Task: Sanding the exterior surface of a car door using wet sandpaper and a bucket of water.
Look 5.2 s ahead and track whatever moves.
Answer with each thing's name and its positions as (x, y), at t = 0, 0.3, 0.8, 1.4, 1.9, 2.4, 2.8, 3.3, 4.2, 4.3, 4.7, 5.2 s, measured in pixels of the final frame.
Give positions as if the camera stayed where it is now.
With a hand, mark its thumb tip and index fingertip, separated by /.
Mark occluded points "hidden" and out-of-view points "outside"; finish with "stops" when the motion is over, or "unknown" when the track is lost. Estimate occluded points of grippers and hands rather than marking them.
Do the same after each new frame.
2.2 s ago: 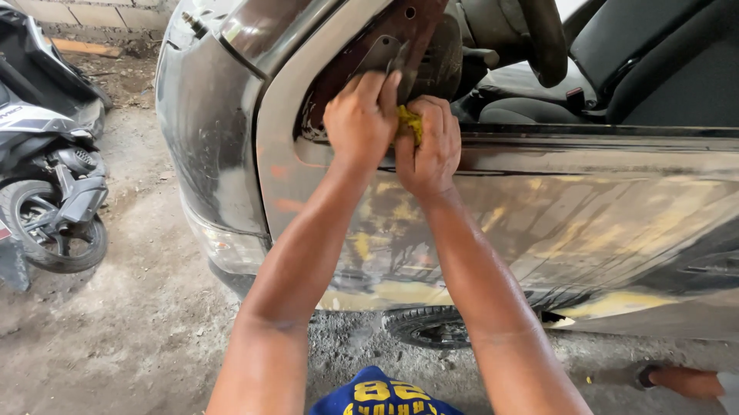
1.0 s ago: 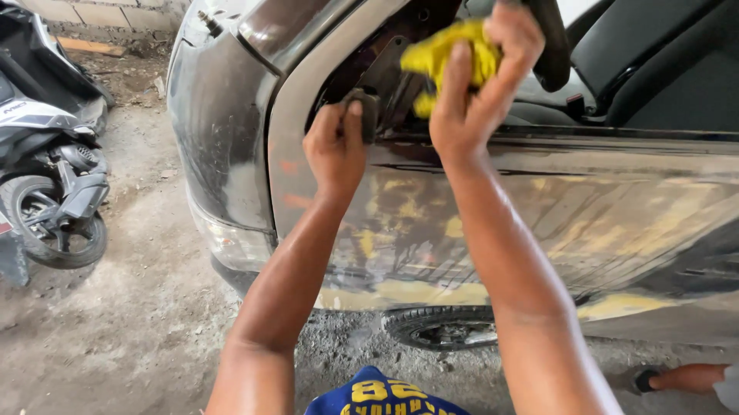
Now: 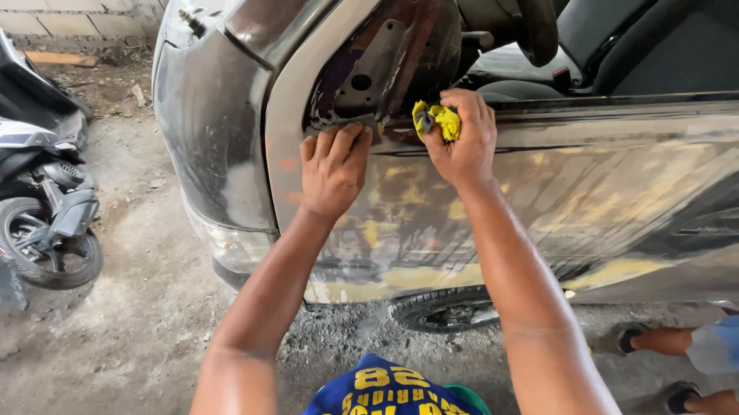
small dark sandpaper piece: (356, 127) (349, 118) (390, 95) (408, 63) (403, 78) (403, 70) (408, 54) (403, 64) (402, 63) (410, 49) (406, 59) (392, 92)
left hand: (361, 145)/(367, 127) (346, 129)/(352, 111) (382, 95)/(381, 81) (401, 58)/(391, 71) (394, 72)/(382, 89) (400, 70)/(387, 83) (402, 52)/(388, 75) (398, 60)/(382, 80) (397, 60)/(384, 79) (404, 41)/(389, 64) (398, 54)/(386, 76) (388, 85)/(378, 103)

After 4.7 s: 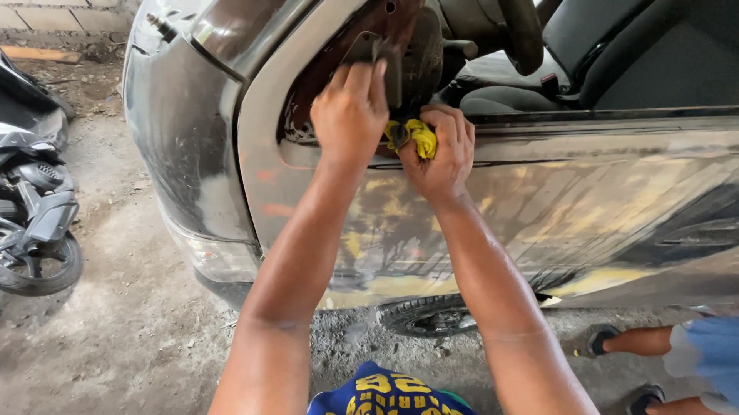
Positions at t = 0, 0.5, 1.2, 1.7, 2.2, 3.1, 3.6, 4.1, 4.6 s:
small dark sandpaper piece: (389, 69) (375, 102) (325, 128) (320, 136) (407, 218) (570, 411) outside (496, 399) hidden
crumpled yellow rag: (412, 137) (412, 136) (358, 116) (354, 132) (434, 245) outside outside outside hidden
left hand: (380, 64)/(368, 86) (371, 96)/(360, 113) (312, 121)/(306, 138) (308, 127)/(311, 140) (403, 211)/(403, 211) (578, 406)/(578, 409) (536, 412)/outside (499, 397)/(499, 391) (490, 414)/(487, 405)
right hand: (412, 135)/(425, 115) (413, 134)/(425, 114) (368, 120)/(358, 103) (368, 143)/(352, 121) (459, 239)/(456, 233) outside outside outside outside/(504, 414)

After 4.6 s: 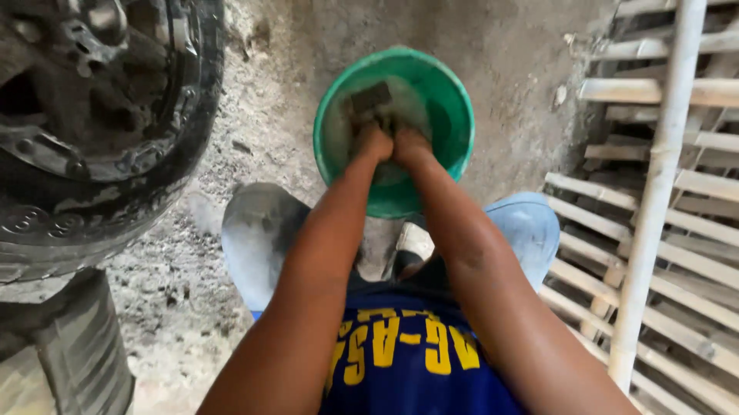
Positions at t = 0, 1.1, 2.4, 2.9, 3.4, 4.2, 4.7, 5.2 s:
brown wooden sanding block: (363, 115) (356, 113) (364, 131) (368, 132) (364, 139) (363, 171) (366, 172) (360, 151)
yellow-backed sandpaper sheet: hidden hidden hidden hidden hidden (404, 148) (401, 165) (430, 156)
black rectangular sanding pad: (369, 97) (369, 97) hidden hidden (397, 118) (407, 126) stops
left hand: (387, 137)/(378, 130) (359, 125)/(362, 123) (380, 141)/(372, 135) (383, 143)/(369, 137) (376, 143)/(372, 136) (372, 164)/(374, 166) (382, 180)/(386, 168) (372, 156)/(357, 150)
right hand: (392, 140)/(395, 119) (381, 101)/(392, 98) (389, 165)/(390, 160) (386, 170)/(389, 167) (422, 116)/(421, 120) (416, 152)/(419, 150) (407, 217)/(400, 198) (444, 157)/(444, 145)

